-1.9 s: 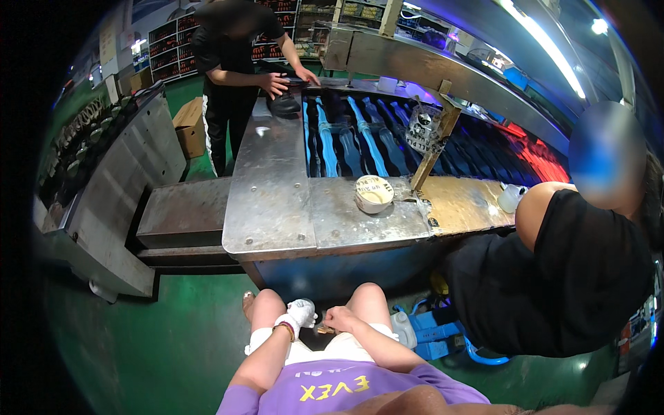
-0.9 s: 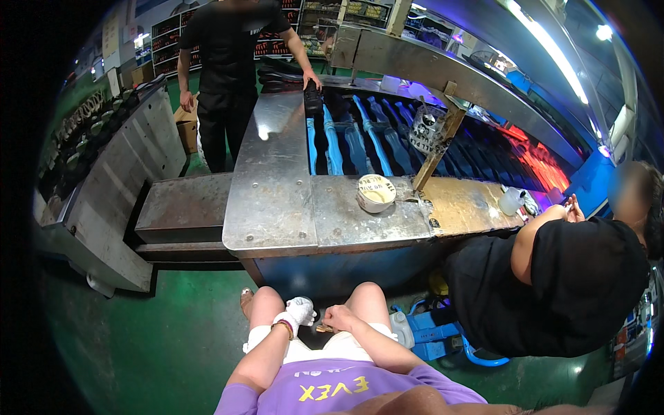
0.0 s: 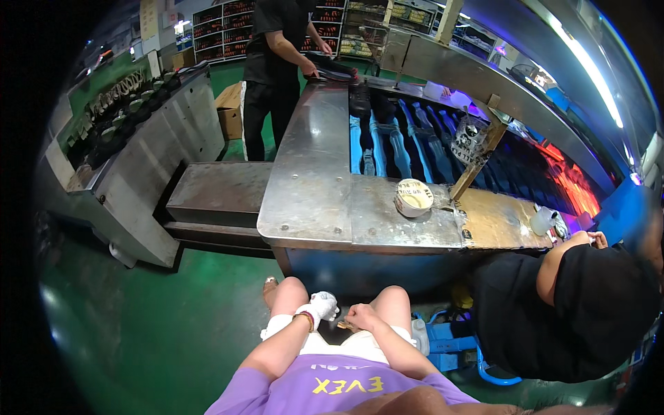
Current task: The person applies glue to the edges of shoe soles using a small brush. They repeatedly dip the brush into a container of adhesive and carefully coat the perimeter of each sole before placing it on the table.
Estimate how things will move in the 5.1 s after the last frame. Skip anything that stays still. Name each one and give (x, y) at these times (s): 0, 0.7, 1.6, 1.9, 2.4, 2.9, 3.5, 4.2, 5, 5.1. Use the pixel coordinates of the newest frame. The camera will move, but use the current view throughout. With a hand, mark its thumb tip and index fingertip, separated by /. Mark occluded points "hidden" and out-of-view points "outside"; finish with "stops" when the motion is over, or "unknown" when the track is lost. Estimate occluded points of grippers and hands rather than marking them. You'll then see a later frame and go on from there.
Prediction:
small glue brush: (345, 325) (348, 325) (351, 320) (382, 293) (425, 198) (413, 205) (415, 199) (428, 209) (361, 283) (361, 283)
gray and black shoe sole with red tab: hidden hidden (334, 163) (334, 163) (335, 200) (332, 217) (331, 225) (316, 202) (284, 207) (288, 209)
left hand: (337, 300)/(339, 308) (336, 302)/(339, 308) (338, 295)/(338, 287) (337, 224)/(336, 198) (321, 263)/(316, 255) (309, 289)/(300, 267) (296, 254)/(299, 245) (331, 248)/(317, 230) (328, 271)/(307, 256) (330, 272)/(307, 257)
right hand: (345, 318)/(351, 318) (347, 317)/(353, 316) (354, 313)/(359, 314) (392, 288)/(392, 287) (422, 196)/(426, 196) (413, 205)/(417, 203) (418, 198)/(421, 196) (435, 215)/(439, 213) (364, 291)/(368, 287) (365, 291)/(369, 286)

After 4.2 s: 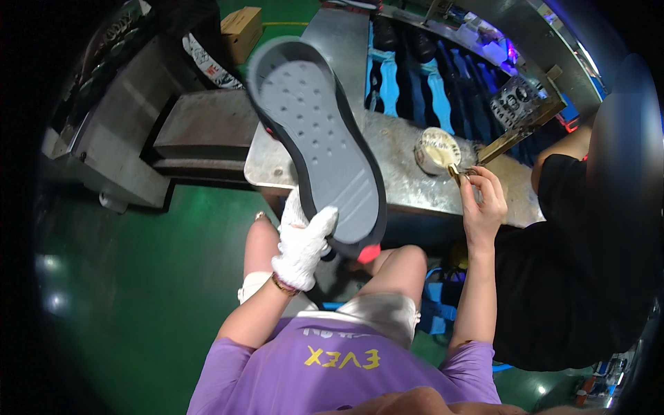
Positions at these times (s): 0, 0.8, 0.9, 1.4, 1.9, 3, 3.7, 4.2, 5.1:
small glue brush: (459, 173) (367, 257) (367, 256) (377, 250) (373, 252) (386, 255) (382, 268) (393, 270) (395, 276)
gray and black shoe sole with red tab: (320, 147) (274, 155) (279, 158) (271, 157) (274, 154) (280, 157) (290, 154) (300, 159) (303, 158)
left hand: (334, 208)/(318, 181) (328, 240)/(303, 217) (330, 242)/(302, 219) (328, 242)/(309, 220) (327, 240)/(311, 219) (329, 245)/(313, 223) (335, 251)/(319, 230) (348, 254)/(326, 225) (350, 255)/(321, 225)
right hand: (465, 182)/(471, 181) (370, 267)/(375, 264) (370, 266)/(376, 263) (381, 258)/(386, 256) (378, 261)/(383, 259) (390, 265)/(397, 265) (386, 278)/(393, 278) (395, 280)/(401, 282) (395, 291)/(402, 291)

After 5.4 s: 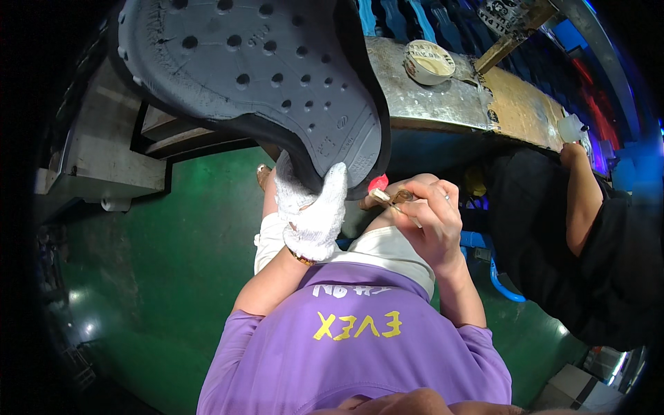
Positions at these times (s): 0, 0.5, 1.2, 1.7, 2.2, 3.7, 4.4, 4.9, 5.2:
small glue brush: (391, 199) (388, 200) (378, 204) (374, 206) (376, 205) (358, 179) (352, 191) (361, 192) (375, 185)
gray and black shoe sole with red tab: (273, 73) (278, 78) (522, 162) (541, 97) stops
gray and black shoe sole with red tab: hidden hidden (281, 15) (281, 15) (251, 82) (221, 107) (229, 109) stops
left hand: (344, 170)/(312, 142) (342, 171)/(305, 143) (481, 182)/(474, 156) (332, 69)/(335, 41) (247, 141)/(238, 127) (315, 185)/(298, 173) (310, 185)/(294, 167) (310, 187)/(293, 170) (316, 189)/(297, 167)
right hand: (396, 212)/(405, 210) (394, 216)/(402, 213) (386, 210)/(392, 201) (384, 204)/(386, 206) (386, 200)/(387, 202) (363, 188)/(368, 186) (359, 206)/(364, 201) (369, 204)/(373, 201) (377, 196)/(385, 194)

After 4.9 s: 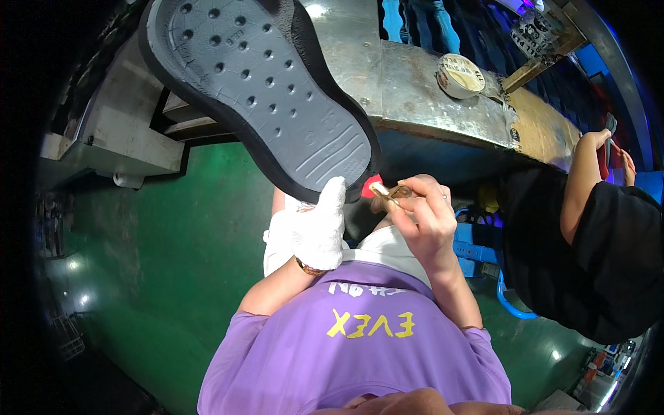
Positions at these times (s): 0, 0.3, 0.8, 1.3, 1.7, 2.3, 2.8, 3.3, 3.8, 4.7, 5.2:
small glue brush: (389, 194) (403, 188) (397, 190) (402, 182) (389, 194) (387, 203) (408, 191) (389, 206) (387, 222) (396, 215) (407, 205)
gray and black shoe sole with red tab: (270, 95) (273, 95) (280, 96) (283, 95) (286, 95) (285, 96) (281, 98) (285, 99) (278, 98) (282, 95) (280, 100)
left hand: (340, 183)/(324, 164) (346, 186)/(329, 162) (348, 185)/(330, 165) (349, 185)/(335, 164) (347, 186)/(341, 171) (346, 186)/(335, 167) (345, 187)/(332, 167) (344, 189)/(336, 174) (344, 191)/(328, 168) (345, 192)/(332, 172) (346, 191)/(334, 176)
right hand: (395, 206)/(400, 204) (404, 200)/(412, 198) (401, 200)/(408, 199) (403, 194)/(410, 194) (392, 208)/(397, 207) (386, 220)/(396, 213) (405, 207)/(414, 203) (389, 223)/(396, 219) (391, 234)/(398, 231) (395, 228)/(402, 226) (404, 218)/(412, 218)

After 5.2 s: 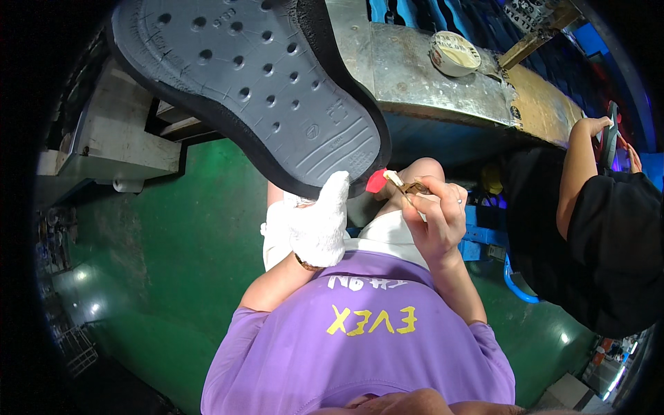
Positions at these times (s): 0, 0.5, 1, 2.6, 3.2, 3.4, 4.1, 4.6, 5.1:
small glue brush: (405, 187) (395, 199) (394, 198) (421, 190) (401, 189) (394, 189) (376, 188) stops
gray and black shoe sole with red tab: (264, 88) (268, 88) (269, 86) (367, 60) (546, 101) stops
left hand: (340, 176)/(327, 162) (341, 176)/(328, 163) (342, 173)/(328, 157) (379, 181)/(372, 159) (522, 145)/(518, 142) (451, 138)/(451, 129) (344, 158)/(344, 158) (348, 166)/(349, 166) (347, 165)/(346, 168)
right hand: (402, 201)/(411, 200) (397, 208)/(404, 207) (393, 215)/(401, 214) (416, 189)/(419, 190) (394, 189)/(400, 182) (385, 188)/(389, 187) stops

